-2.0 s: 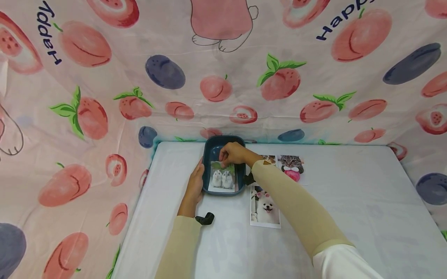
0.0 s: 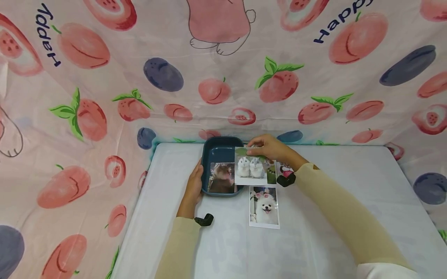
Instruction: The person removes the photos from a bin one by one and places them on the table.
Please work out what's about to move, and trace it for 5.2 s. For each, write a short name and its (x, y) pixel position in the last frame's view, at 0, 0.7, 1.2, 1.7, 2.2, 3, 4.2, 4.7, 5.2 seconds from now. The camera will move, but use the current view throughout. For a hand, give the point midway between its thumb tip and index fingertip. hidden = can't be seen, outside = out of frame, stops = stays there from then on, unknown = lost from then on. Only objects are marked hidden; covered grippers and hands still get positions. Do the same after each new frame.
photo of two white fluffy animals: (251, 166) (284, 184) (294, 201) (296, 207) stops
right hand: (247, 151) (280, 167) (290, 182) (292, 190) (293, 191) (292, 192) (258, 165) (229, 156) (217, 162)

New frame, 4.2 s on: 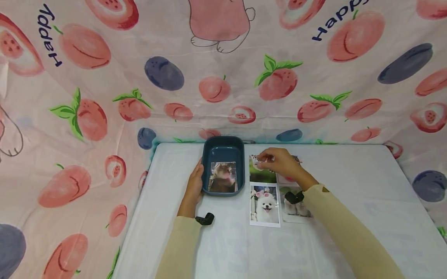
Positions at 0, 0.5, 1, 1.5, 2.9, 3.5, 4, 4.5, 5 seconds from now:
dark photo of a brown animal: (223, 177) (223, 177) (223, 177) (223, 178) (223, 177) (222, 175) (239, 161) (292, 161) (321, 165)
right hand: (258, 162) (230, 154) (218, 160) (218, 163) (219, 163) (220, 162) (240, 147) (293, 146) (321, 150)

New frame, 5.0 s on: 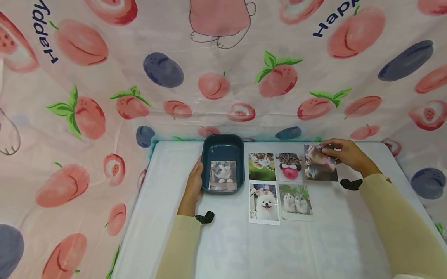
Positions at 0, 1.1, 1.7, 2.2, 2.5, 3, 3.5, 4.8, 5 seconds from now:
photo of a gray and white cat: (223, 175) (223, 175) (223, 175) (223, 175) (223, 175) (223, 175) (223, 176) (222, 170) (222, 165)
right hand: (321, 148) (319, 155) (305, 144) (254, 139) (227, 148) (217, 161) (218, 161) (219, 156) (220, 151)

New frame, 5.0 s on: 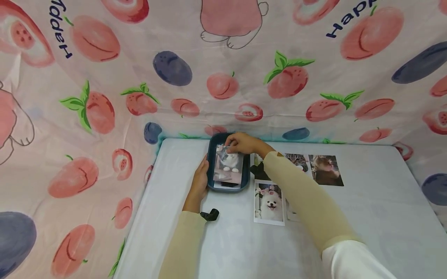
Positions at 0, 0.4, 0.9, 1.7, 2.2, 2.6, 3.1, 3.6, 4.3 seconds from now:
photo of a gray and white cat: (228, 164) (238, 158) (269, 154) (324, 178) (339, 198) (336, 200) stops
right hand: (227, 150) (234, 142) (266, 137) (322, 160) (337, 180) (334, 184) (331, 185) (331, 186) (321, 163)

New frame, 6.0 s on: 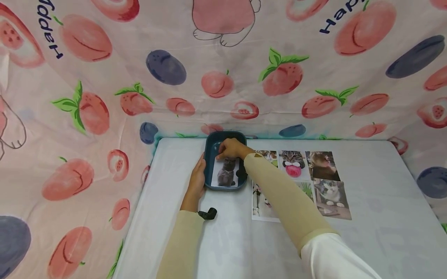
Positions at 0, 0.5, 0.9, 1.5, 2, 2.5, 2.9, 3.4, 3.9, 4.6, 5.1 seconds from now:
photo of a dark gray cat on white: (226, 171) (225, 172) (225, 171) (224, 170) (223, 170) (241, 163) (280, 167) (326, 173) (360, 187) (362, 194) (362, 195)
right hand: (219, 155) (221, 157) (221, 158) (221, 157) (219, 153) (239, 146) (277, 146) (323, 155) (355, 170) (355, 175) (356, 178)

